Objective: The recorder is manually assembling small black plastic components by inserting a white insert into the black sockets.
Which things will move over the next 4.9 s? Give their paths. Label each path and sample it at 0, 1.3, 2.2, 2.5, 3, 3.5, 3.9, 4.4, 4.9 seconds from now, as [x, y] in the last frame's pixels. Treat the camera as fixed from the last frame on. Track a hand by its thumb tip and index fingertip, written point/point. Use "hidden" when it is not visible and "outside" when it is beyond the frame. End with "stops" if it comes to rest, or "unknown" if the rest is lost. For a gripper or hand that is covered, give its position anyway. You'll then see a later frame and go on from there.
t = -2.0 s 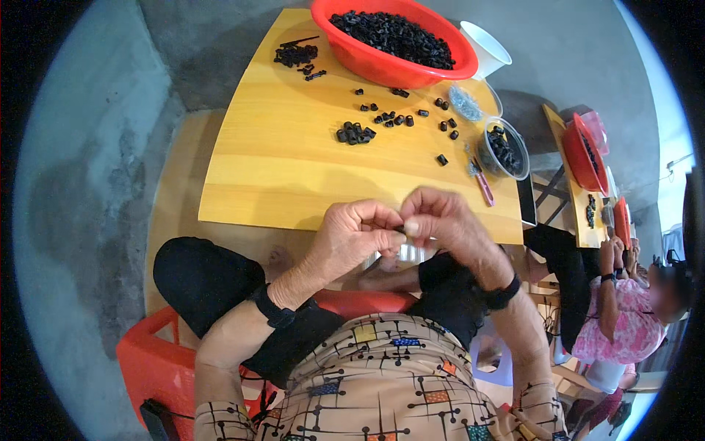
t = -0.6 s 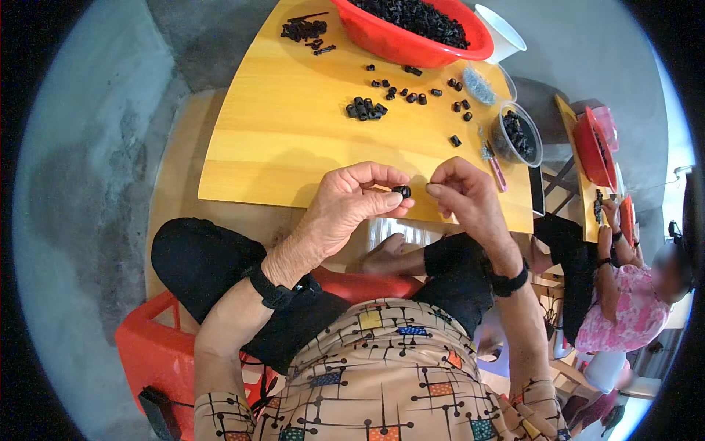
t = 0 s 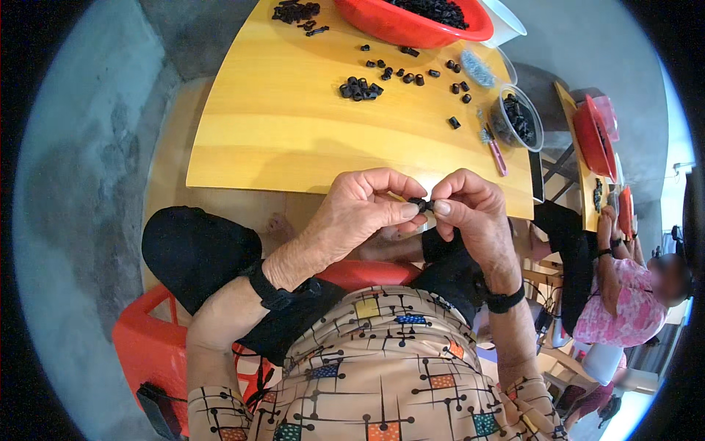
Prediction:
black plastic socket: [454, 122] [454, 122] [454, 122] [454, 122] [454, 122] [454, 122] [454, 122] [451, 128] [438, 157]
left hand: [412, 207]/[421, 195] [441, 329]/[444, 324] [418, 168]/[418, 155] [364, 104]/[368, 95] [371, 107]/[376, 99] [365, 112]/[369, 104] [365, 112]/[367, 101] [347, 85]/[349, 76] [361, 100]/[365, 88]
right hand: [436, 204]/[436, 201] [441, 335]/[448, 325] [520, 143]/[512, 139] [530, 116]/[530, 107] [371, 63]/[361, 45] [394, 88]/[392, 86] [476, 113]/[471, 101] [456, 130]/[459, 124] [440, 161]/[447, 154]

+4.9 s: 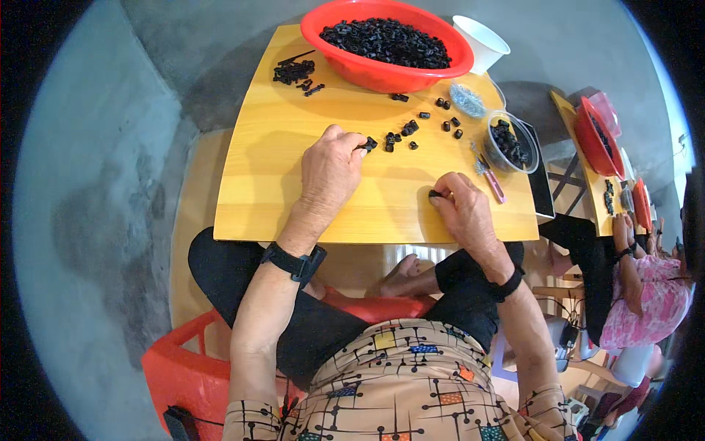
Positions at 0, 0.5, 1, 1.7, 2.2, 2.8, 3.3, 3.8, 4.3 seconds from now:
black plastic socket: [435, 195] [418, 194] [421, 189] stops
black plastic socket: hidden hidden hidden [378, 177] [372, 180] [376, 183] [388, 187] [393, 194] [403, 207]
small metal spring: hidden hidden hidden hidden hidden [445, 207] [446, 204] [448, 200] [421, 213]
left hand: [359, 152]/[361, 141] [394, 180]/[398, 166] [367, 157]/[364, 145] [375, 180]/[374, 176] [372, 185]/[370, 179] [374, 185]/[373, 176] [388, 188]/[388, 181] [389, 188]/[398, 193] [396, 194]/[410, 199]
right hand: [437, 199]/[443, 191] [419, 199]/[425, 192] [421, 195]/[426, 186] [481, 173]/[483, 164] [480, 178]/[484, 168] [470, 195]/[474, 180] [453, 186]/[456, 190] [454, 189]/[449, 198] [431, 214]/[424, 208]

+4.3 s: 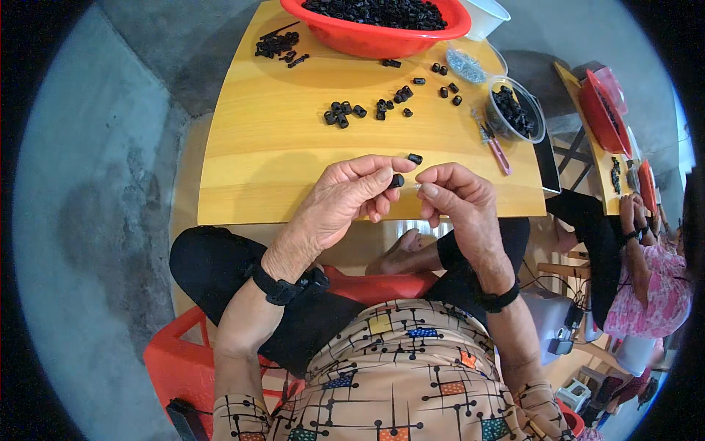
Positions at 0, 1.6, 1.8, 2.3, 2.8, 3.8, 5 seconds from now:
black plastic socket: [395, 181] [402, 178] [402, 179] [404, 181] [410, 190] [409, 207] [418, 218]
small metal spring: [418, 186] [430, 192] [429, 193] [416, 197] [419, 201] [415, 207] hidden
left hand: [386, 167]/[404, 171] [395, 167]/[412, 184] [394, 162]/[404, 174] [398, 177]/[407, 176] [398, 184]/[406, 176] [404, 208]/[410, 200] [420, 222]/[421, 220]
right hand: [427, 187]/[420, 181] [440, 186]/[426, 184] [439, 187]/[427, 184] [428, 194]/[422, 184] [428, 198]/[424, 187] [420, 204]/[422, 190] [424, 214]/[429, 187]

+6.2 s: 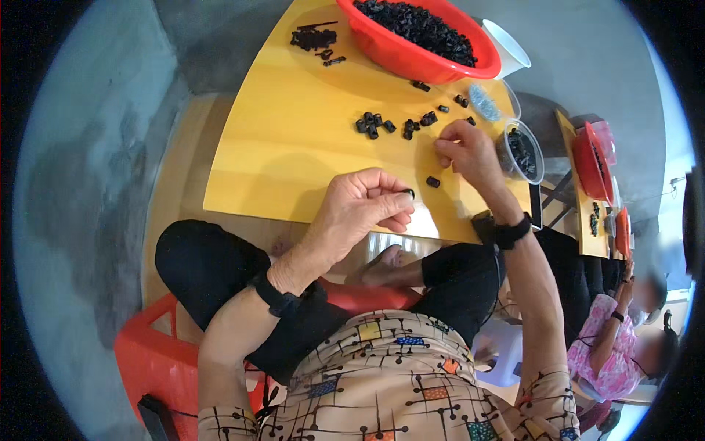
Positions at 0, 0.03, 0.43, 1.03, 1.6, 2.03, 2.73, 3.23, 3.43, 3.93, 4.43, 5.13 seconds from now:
black plastic socket: [433, 182] [433, 182] [433, 182] [433, 182] [433, 182] [433, 182] [433, 182] [433, 182] [433, 182] [433, 182] [431, 181] [414, 168]
black plastic socket: [409, 194] [408, 193] [429, 239] [433, 324] [434, 349] [429, 358] hidden hidden hidden hidden hidden hidden
small black plastic plunger: [437, 142] [438, 148] [445, 247] [442, 323] [444, 349] [437, 356] hidden hidden hidden hidden hidden hidden
small black plastic plunger: [408, 135] [408, 135] [408, 135] [408, 135] [408, 135] [408, 135] [408, 135] [408, 135] [408, 135] [406, 135] [435, 162] [454, 195]
left hand: [406, 197]/[407, 195] [405, 196]/[407, 194] [429, 241]/[430, 233] [432, 326]/[428, 324] [432, 353]/[428, 349] [427, 366]/[425, 355] [442, 333]/[436, 334] [428, 200]/[432, 191] [408, 174]/[410, 168] [397, 165]/[400, 152] [425, 188]/[427, 169] [405, 173]/[405, 162]
right hand: [439, 143]/[444, 145] [444, 146]/[448, 148] [444, 252]/[448, 241] [436, 338]/[449, 326] [435, 360]/[444, 351] [431, 370]/[439, 358] [444, 339]/[447, 324] [538, 173]/[538, 175] [539, 151]/[539, 150] [417, 140]/[413, 133] [449, 174]/[444, 158] [455, 197]/[460, 191]

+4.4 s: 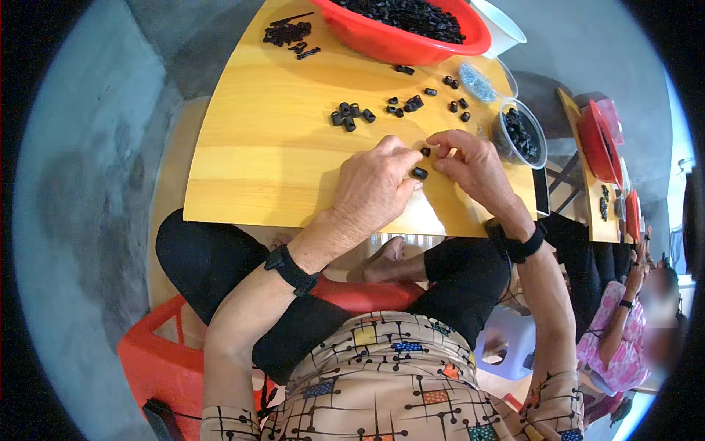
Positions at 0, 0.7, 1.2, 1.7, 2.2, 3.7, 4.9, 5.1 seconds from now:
black plastic socket: [419, 173] [400, 160] [394, 146] [392, 150] [406, 150] [418, 169] [420, 171] [438, 210]
small black plastic plunger: [425, 152] [448, 186] [440, 181] [442, 181] [444, 185] [431, 147] stops
left hand: [414, 181]/[415, 160] [392, 165]/[392, 154] [389, 157]/[387, 140] [389, 154]/[385, 142] [401, 155]/[404, 146] [414, 176]/[416, 162] [412, 179]/[417, 163] [421, 214]/[428, 197]
right hand: [442, 164]/[435, 146] [449, 189]/[455, 182] [437, 187]/[441, 182] [440, 186]/[444, 183] [440, 190]/[445, 186] [464, 174]/[473, 163] [478, 176]/[479, 175] [450, 233]/[451, 230]

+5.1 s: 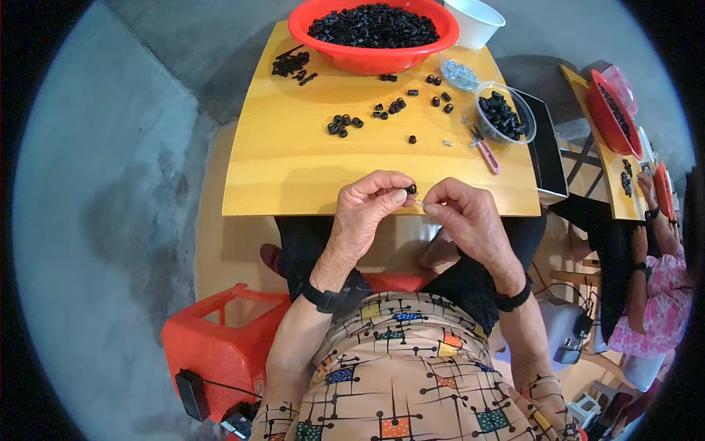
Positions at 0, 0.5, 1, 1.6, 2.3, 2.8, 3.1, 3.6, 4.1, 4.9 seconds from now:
black plastic socket: [411, 190] [407, 221] [400, 230] [399, 228] [409, 229] [410, 228] [411, 234] [401, 227] [388, 214] [410, 245]
small black plastic plunger: [412, 139] [412, 139] [412, 139] [412, 139] [412, 139] [412, 139] [412, 139] [412, 139] [411, 141] [423, 240]
small metal spring: [420, 203] [416, 223] [407, 231] hidden hidden hidden hidden hidden hidden hidden
left hand: [400, 196]/[405, 181] [400, 223]/[405, 209] [395, 233]/[397, 222] [396, 231]/[397, 220] [407, 232]/[407, 223] [404, 232]/[405, 222] [409, 238]/[409, 226] [400, 233]/[400, 222] [386, 216]/[386, 209] [409, 251]/[412, 237]
right hand: [431, 211]/[433, 208] [426, 229]/[428, 223] [415, 235]/[419, 227] [410, 228]/[411, 226] [421, 229]/[421, 229] [421, 224]/[422, 227] [416, 227]/[416, 227] [413, 224]/[414, 219] [412, 146]/[421, 140] [424, 250]/[426, 242]

